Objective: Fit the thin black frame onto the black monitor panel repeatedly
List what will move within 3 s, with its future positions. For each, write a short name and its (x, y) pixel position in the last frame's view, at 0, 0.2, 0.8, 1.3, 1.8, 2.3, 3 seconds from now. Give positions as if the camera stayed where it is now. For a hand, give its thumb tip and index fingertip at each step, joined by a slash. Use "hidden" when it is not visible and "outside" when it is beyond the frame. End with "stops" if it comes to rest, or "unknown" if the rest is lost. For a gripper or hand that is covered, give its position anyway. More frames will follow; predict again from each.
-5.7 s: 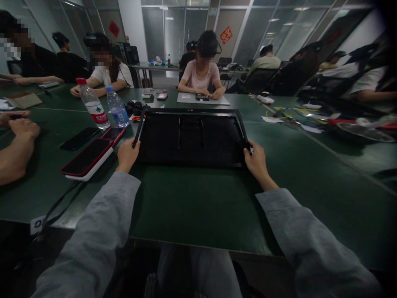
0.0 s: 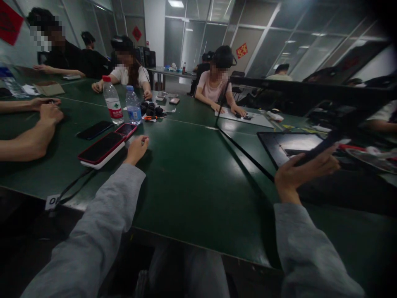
thin black bezel frame: hidden (238, 124) (201, 146) (200, 151) (200, 148) (206, 131) (198, 150)
left hand: (148, 140)/(149, 139) (152, 137)/(147, 130) (154, 144)/(154, 144) (154, 147)/(152, 146) (153, 146)/(153, 143) (150, 137)/(149, 129) (154, 147)/(154, 146)

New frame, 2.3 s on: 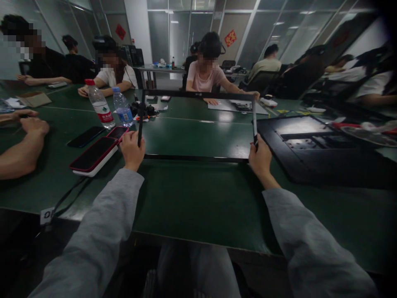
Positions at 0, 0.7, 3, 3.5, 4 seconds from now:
thin black bezel frame: (198, 126) (193, 145) (203, 115) (199, 133) (197, 138)
left hand: (142, 138)/(139, 131) (147, 148)/(148, 146) (161, 147)/(154, 145) (164, 156)/(157, 151) (163, 156)/(157, 152)
right hand: (253, 145)/(258, 133) (243, 153)/(241, 146) (261, 140)/(260, 137) (247, 149)/(253, 137) (244, 153)/(249, 142)

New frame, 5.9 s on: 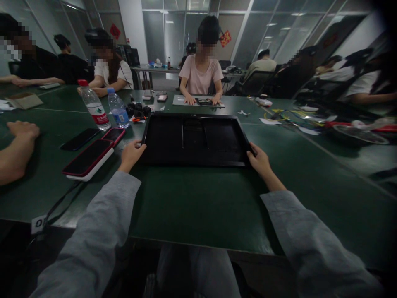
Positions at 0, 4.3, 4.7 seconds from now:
thin black bezel frame: (195, 139) hidden (228, 116)

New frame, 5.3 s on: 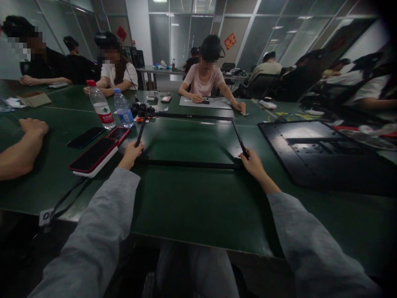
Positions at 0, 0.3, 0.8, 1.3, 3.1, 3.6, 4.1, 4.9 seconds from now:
thin black bezel frame: (190, 141) (192, 143) (191, 146) (191, 146) (191, 140) (200, 126) (193, 108) (198, 134)
black monitor panel: (318, 153) (318, 153) (318, 153) (318, 153) (331, 152) hidden hidden (190, 140)
left hand: (146, 143)/(144, 144) (146, 148)/(144, 149) (146, 148)/(144, 149) (146, 148)/(144, 149) (161, 157)/(155, 154) (160, 149)/(154, 149) (157, 144)/(151, 145) (163, 153)/(155, 150)
right hand: (240, 155)/(240, 148) (242, 154)/(242, 150) (241, 153)/(240, 150) (241, 156)/(242, 149) (353, 167)/outside unknown

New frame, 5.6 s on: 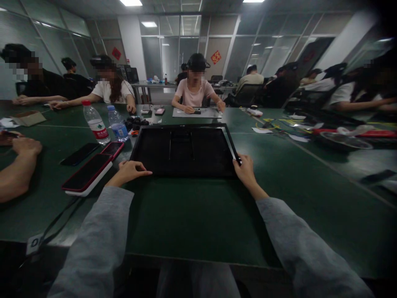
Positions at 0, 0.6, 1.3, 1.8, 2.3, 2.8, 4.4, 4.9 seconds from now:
thin black bezel frame: (183, 149) (184, 151) (182, 151) (183, 152) (185, 155) (191, 160) hidden (315, 141)
black monitor panel: (182, 151) (182, 151) (182, 151) (183, 153) (184, 155) (191, 161) hidden (311, 154)
left hand: (152, 171)/(144, 172) (136, 158)/(134, 154) (136, 156)/(134, 153) (136, 156)/(135, 153) (136, 153)/(134, 158) (139, 152)/(136, 162) (134, 153)/(137, 158) (134, 153)/(137, 158)
right hand: (234, 159)/(234, 154) (233, 160)/(232, 154) (230, 160)/(230, 152) (229, 160)/(231, 152) (233, 164)/(236, 154) (242, 160)/(241, 153) unknown

